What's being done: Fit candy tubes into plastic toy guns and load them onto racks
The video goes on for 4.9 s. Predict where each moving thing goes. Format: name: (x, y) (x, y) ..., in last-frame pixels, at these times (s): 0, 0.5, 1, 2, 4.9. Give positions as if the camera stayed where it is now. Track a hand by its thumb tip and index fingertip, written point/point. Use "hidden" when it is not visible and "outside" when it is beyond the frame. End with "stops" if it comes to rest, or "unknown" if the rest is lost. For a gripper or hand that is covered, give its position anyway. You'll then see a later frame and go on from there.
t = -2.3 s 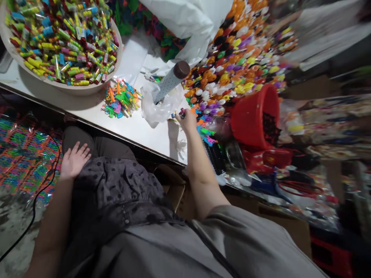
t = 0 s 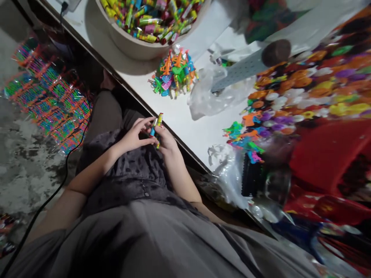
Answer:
bunch of candy tubes: (157, 130) (144, 136) (143, 140) (156, 127) hidden
left hand: (155, 142)/(156, 119) (138, 137)/(142, 130) (139, 141)/(142, 136) (139, 133)/(142, 129) unknown
right hand: (153, 126)/(150, 128) (141, 131)/(140, 137) unknown

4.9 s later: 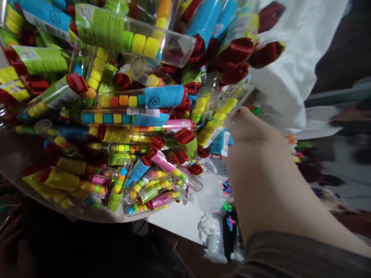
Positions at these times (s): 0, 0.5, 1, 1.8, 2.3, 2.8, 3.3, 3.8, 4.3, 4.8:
bunch of candy tubes: hidden hidden hidden (208, 230) (215, 227) outside outside outside outside outside
green and orange toy gun: hidden hidden hidden (205, 224) (211, 219) outside outside outside outside outside

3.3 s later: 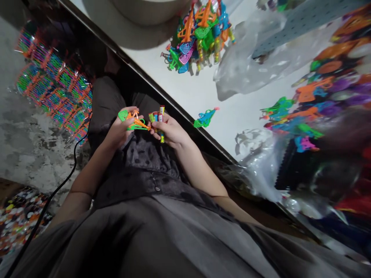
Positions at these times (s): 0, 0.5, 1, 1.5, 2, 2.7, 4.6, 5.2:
bunch of candy tubes: (158, 120) (166, 118) (160, 115) (151, 123) (159, 118) (155, 121) (223, 103) (213, 96)
green and orange toy gun: (132, 120) (134, 117) (138, 127) (131, 121) (129, 121) (131, 123) hidden hidden
blue and green toy gun: (206, 117) (206, 117) (206, 117) (206, 117) (206, 117) (206, 117) (200, 117) (189, 118)
left hand: (135, 119)/(134, 110) (137, 121)/(134, 116) (138, 133)/(139, 127) (136, 119)/(132, 114) (133, 120)/(128, 116) (137, 122)/(130, 116) (123, 113)/(122, 109) (142, 121)/(141, 114)
right hand: (150, 123)/(151, 119) (155, 120)/(157, 112) (148, 124)/(152, 114) (141, 125)/(143, 119) (148, 124)/(152, 116) (145, 127)/(148, 120) (209, 108)/(216, 108) (199, 103)/(200, 102)

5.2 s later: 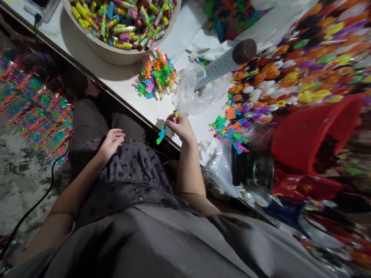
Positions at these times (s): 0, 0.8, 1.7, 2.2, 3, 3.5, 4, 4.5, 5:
bunch of candy tubes: (175, 117) (133, 132) (128, 136) (187, 52) (195, 36) (175, 63) (152, 92) (127, 125) (139, 132)
blue and green toy gun: (162, 134) (115, 134) (116, 135) (172, 55) hidden hidden hidden hidden hidden
blue toy gun: hidden hidden hidden hidden hidden hidden hidden (119, 114) (108, 135)
left hand: (124, 137)/(122, 132) (119, 133)/(115, 132) (121, 134)/(115, 131) (84, 121)/(90, 122) (85, 120)/(91, 120) (86, 111)/(94, 115) (88, 112)/(94, 114) (122, 111)/(121, 104) (110, 132)/(108, 131)
right hand: (166, 122)/(167, 121) (131, 137)/(128, 130) (128, 139)/(124, 134) (181, 61)/(182, 53) (192, 49)/(191, 43) (203, 15)/(223, 9) (211, 7)/(221, 4) (121, 129)/(125, 124) (134, 124)/(133, 123)

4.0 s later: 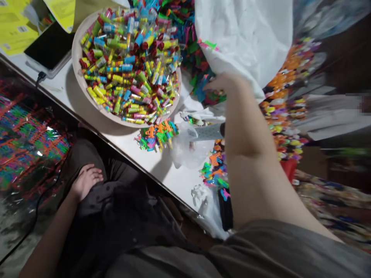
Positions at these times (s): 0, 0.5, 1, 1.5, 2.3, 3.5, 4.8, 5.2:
bunch of candy tubes: (165, 164) (142, 205) (146, 194) (146, 204) (140, 199) (190, 139) hidden (183, 155)
blue toy gun: hidden (135, 191) (113, 200) (119, 203) (124, 204) (175, 131) (175, 126) (175, 126)
left hand: (89, 169)/(94, 166) (141, 199)/(135, 178) (117, 201)/(114, 198) (126, 206)/(117, 199) (131, 207)/(121, 200) (93, 184)/(90, 177) (87, 173)/(86, 169) (88, 172)/(87, 168)
right hand: (205, 91)/(212, 90) (136, 211)/(138, 202) (142, 187)/(139, 183) (138, 213)/(137, 197) (139, 202)/(134, 195) (185, 142)/(182, 134) unknown

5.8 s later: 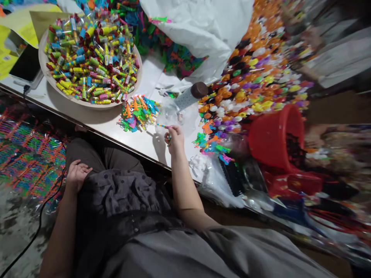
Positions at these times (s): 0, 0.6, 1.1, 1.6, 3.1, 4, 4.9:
bunch of candy tubes: (168, 134) (186, 62) hidden hidden (134, 173) (129, 159) hidden
pink and green toy gun: hidden hidden hidden hidden (111, 171) (114, 158) (145, 108)
blue and orange toy gun: hidden hidden hidden hidden (152, 89) (152, 89) (148, 79)
left hand: (80, 165)/(80, 161) (75, 163)/(78, 161) (71, 161)/(79, 161) (75, 161)/(79, 159) (116, 173)/(110, 168) (108, 170)/(103, 160) (87, 166)/(85, 161)
right hand: (169, 126)/(169, 128) (178, 51)/(173, 62) unknown

